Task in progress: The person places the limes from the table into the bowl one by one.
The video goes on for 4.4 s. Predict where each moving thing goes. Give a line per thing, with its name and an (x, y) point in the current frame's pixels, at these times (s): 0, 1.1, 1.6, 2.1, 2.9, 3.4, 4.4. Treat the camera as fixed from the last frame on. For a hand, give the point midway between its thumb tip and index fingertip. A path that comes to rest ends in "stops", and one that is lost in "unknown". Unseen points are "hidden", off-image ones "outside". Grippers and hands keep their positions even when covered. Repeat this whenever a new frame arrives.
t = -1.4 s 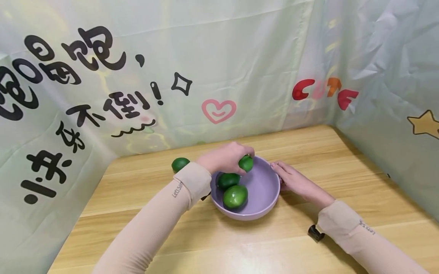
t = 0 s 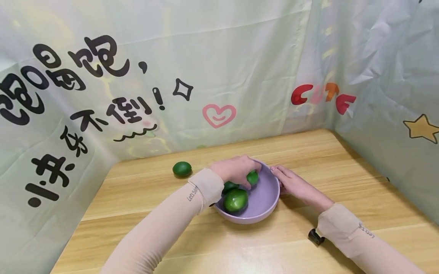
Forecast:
small light green lime: (252, 178) (250, 183) (248, 186) stops
left hand: (258, 184) (257, 182) (247, 174) (231, 165) (209, 164) (198, 166) (192, 170)

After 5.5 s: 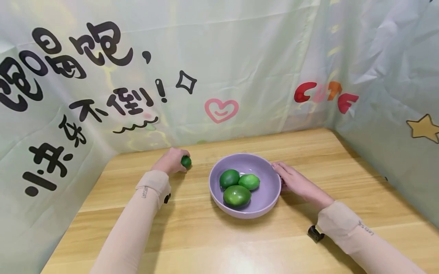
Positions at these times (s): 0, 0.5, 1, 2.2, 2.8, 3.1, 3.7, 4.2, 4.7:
small dark green lime: (186, 161) (186, 161) (186, 162) (192, 151) (201, 146) (208, 147) (217, 149) (227, 152) (239, 159)
left hand: (191, 165) (192, 165) (191, 164) (198, 154) (208, 150) (214, 150) (223, 152) (232, 155) (242, 162)

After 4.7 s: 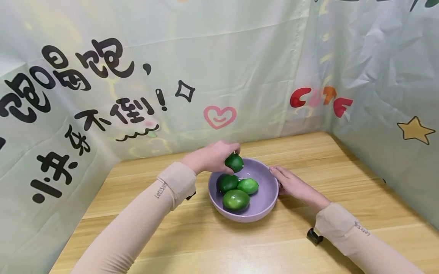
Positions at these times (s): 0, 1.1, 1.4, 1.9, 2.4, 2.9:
small dark green lime: (234, 163) (258, 186) (258, 189) (260, 194) (258, 195) (256, 195)
left hand: (240, 166) (263, 190) (263, 193) (264, 199) (261, 199) (262, 196)

